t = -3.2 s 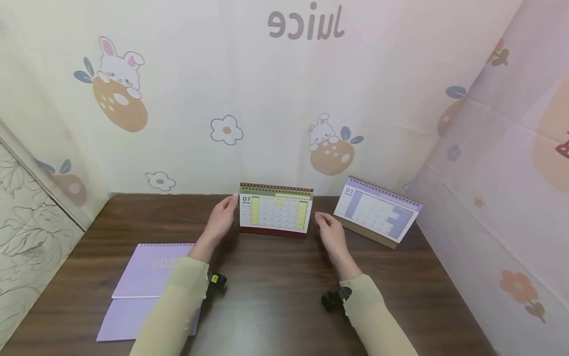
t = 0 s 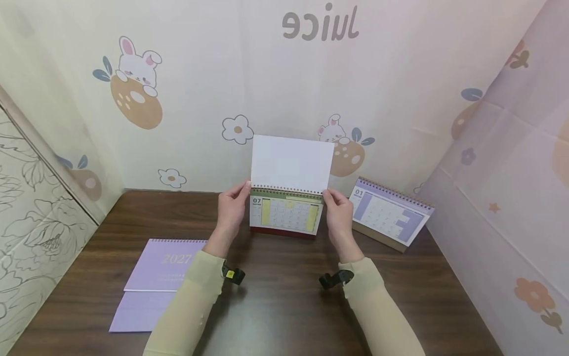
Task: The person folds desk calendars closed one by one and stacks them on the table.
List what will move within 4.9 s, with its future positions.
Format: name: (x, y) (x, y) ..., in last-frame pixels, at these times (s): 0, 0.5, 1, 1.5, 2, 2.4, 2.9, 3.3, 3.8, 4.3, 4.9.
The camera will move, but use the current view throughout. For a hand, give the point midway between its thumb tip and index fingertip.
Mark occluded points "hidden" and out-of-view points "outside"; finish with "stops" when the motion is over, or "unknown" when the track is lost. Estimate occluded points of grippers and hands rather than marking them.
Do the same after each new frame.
left hand: (258, 181) (256, 182) (257, 183) (257, 187) (261, 198) (263, 200) (263, 200) (262, 199) (261, 201) (261, 204) (262, 207)
right hand: (332, 190) (333, 192) (333, 195) (333, 198) (332, 200) (334, 202) (331, 205) (331, 205) (331, 207) (330, 209) (329, 212)

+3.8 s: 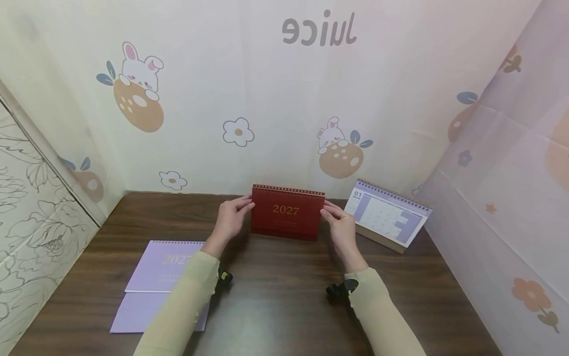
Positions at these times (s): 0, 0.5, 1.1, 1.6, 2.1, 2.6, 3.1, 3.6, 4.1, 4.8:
red desk calendar: (287, 212) (287, 212) (287, 212) (286, 212) (285, 215) (281, 226) (280, 241) (280, 251) (278, 254) (281, 261)
left hand: (262, 202) (262, 205) (262, 209) (260, 208) (257, 210) (251, 224) (248, 240) (247, 248) (246, 244) (255, 243)
right hand: (330, 208) (329, 210) (329, 213) (329, 213) (329, 216) (328, 225) (327, 241) (328, 250) stops

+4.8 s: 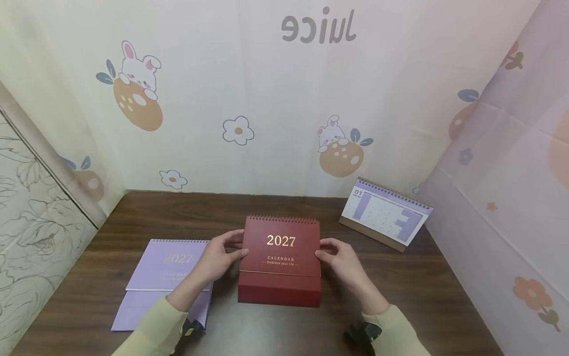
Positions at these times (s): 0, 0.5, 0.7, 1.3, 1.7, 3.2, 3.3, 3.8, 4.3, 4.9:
red desk calendar: (281, 260) (280, 264) (280, 265) (279, 271) stops
left hand: (256, 242) (258, 249) (258, 251) (261, 258) (260, 262) unknown
right hand: (325, 249) (324, 254) (324, 256) (322, 259) (323, 259) (309, 288) (309, 288) (309, 289) (313, 280) (323, 271)

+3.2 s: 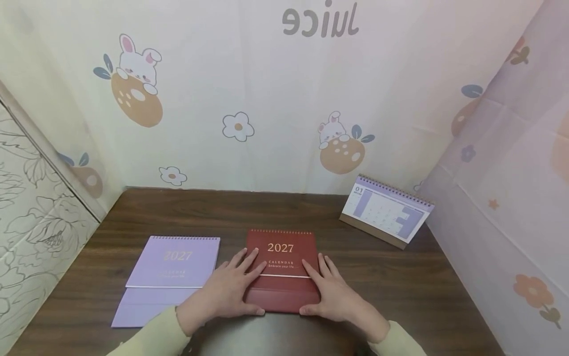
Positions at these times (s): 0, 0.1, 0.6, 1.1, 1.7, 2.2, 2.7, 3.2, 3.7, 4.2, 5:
red desk calendar: (281, 270) (281, 270) (281, 270) (280, 270) (280, 271) (280, 271) (281, 269) (282, 269) (280, 269) (274, 270) (237, 275)
right hand: (309, 285) (309, 285) (309, 287) (313, 277) (323, 268) (322, 278) (324, 278) (327, 279) (325, 270) (318, 267) (281, 274)

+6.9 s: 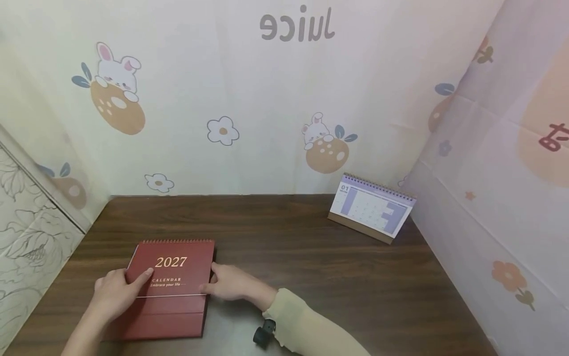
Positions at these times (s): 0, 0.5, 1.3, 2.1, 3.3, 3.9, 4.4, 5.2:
left hand: (148, 277) (145, 279) (142, 277) (182, 251) (297, 224) (326, 201) (339, 186) (355, 176)
right hand: (208, 283) (206, 282) (205, 278) (217, 275) (339, 232) (410, 227) (427, 211) (425, 207)

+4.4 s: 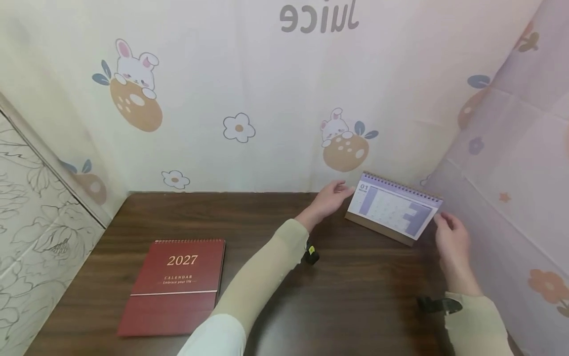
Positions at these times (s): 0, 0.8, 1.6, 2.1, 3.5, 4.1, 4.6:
left hand: (359, 185) (376, 175) (378, 176) (381, 170) (375, 168) (371, 178) (369, 185)
right hand: (454, 213) (451, 209) (452, 207) (460, 199) (459, 209) (455, 214) (454, 217)

